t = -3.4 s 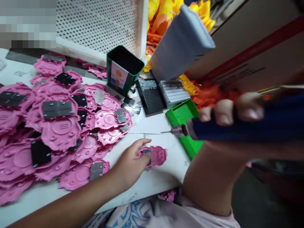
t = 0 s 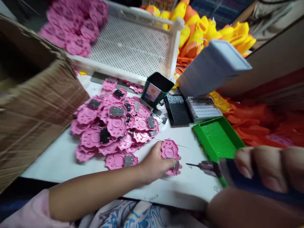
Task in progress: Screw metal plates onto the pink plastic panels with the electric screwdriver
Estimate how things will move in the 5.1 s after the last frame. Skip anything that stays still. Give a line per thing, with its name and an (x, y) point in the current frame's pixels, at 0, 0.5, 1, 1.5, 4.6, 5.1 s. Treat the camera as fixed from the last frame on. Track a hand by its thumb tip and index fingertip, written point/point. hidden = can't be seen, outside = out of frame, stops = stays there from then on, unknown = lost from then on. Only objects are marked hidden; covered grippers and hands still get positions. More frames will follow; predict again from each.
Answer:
pink plastic panel with grey plate: (171, 157) (188, 189) (190, 197) (152, 123) (189, 139) (189, 139)
left hand: (182, 162)/(171, 151) (199, 195)/(203, 194) (202, 200)/(206, 198) (155, 129)/(160, 118) (79, 44)/(68, 37) (81, 41)/(70, 34)

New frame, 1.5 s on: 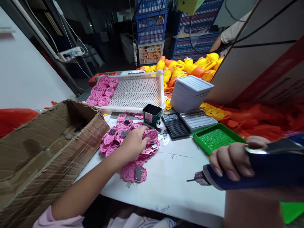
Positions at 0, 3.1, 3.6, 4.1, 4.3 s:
pink plastic panel with grey plate: (150, 137) (194, 150) stops
pink plastic panel: hidden hidden hidden (123, 95) (159, 142)
left hand: (149, 138)/(152, 132) (107, 100)/(102, 99) (108, 99)/(103, 97) (130, 102)/(120, 94) (165, 150)/(156, 133)

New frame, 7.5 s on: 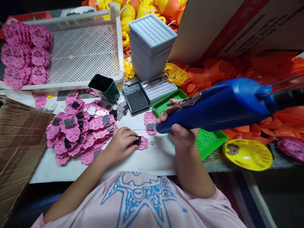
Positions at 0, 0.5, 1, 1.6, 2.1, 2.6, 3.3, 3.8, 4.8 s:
blue electric screwdriver: (216, 109) (218, 109) (216, 110) (197, 114) (187, 117) (182, 117) (175, 117) (169, 116) (166, 116)
left hand: (137, 145)/(139, 141) (139, 148)/(141, 144) (141, 147)/(143, 144) (142, 146)/(142, 143) (142, 145)/(142, 142) (141, 145)/(143, 134) (137, 141)/(131, 131) (141, 145)/(140, 138) (142, 145)/(142, 143)
right hand: (173, 126)/(171, 109) (173, 126)/(167, 115) (172, 128)/(169, 107) (169, 133)/(168, 107) (170, 137)/(165, 111) unknown

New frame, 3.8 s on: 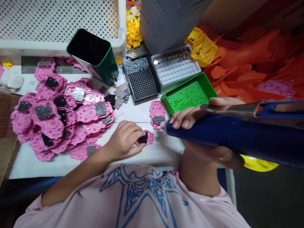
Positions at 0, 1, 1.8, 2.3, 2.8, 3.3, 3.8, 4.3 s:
blue electric screwdriver: (240, 134) (229, 131) (232, 134) hidden outside outside outside hidden
left hand: (145, 142)/(146, 136) (145, 142)/(146, 139) (145, 141)/(144, 142) (144, 141)/(143, 142) (142, 140)/(143, 142) (141, 139)/(140, 143) (142, 140)/(141, 142) (144, 141)/(142, 139)

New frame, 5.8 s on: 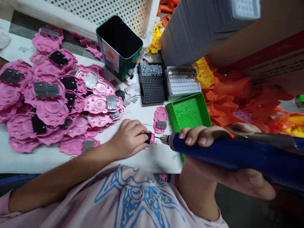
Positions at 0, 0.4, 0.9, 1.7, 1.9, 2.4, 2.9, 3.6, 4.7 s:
blue electric screwdriver: (237, 155) (231, 150) (227, 152) (231, 153) (272, 127) outside (249, 8) (258, 62) (225, 143)
pink plastic panel: (146, 137) (146, 137) (146, 137) (146, 137) (147, 139) (143, 131) (142, 129) stops
left hand: (149, 143)/(147, 138) (149, 144)/(147, 141) (150, 142)/(146, 142) (149, 142)/(145, 143) (144, 142)/(150, 140) (142, 141)/(152, 136) (145, 140)/(148, 131) (143, 138)/(144, 132) (143, 135)/(142, 124)
right hand: (260, 178)/(243, 129) (232, 165)/(229, 127) (228, 167)/(220, 129) (208, 170)/(209, 129) (249, 138)/(252, 94) (220, 15)/outside (211, 17)/outside (288, 49)/(266, 22) (212, 152)/(214, 117)

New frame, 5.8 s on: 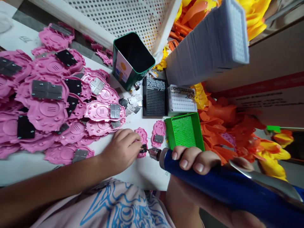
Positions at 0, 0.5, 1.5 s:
left hand: (138, 145)/(141, 148) (145, 152)/(144, 142) (141, 149)/(142, 146)
right hand: outside/(242, 165) (250, 211)/(238, 161) (219, 197)/(220, 155)

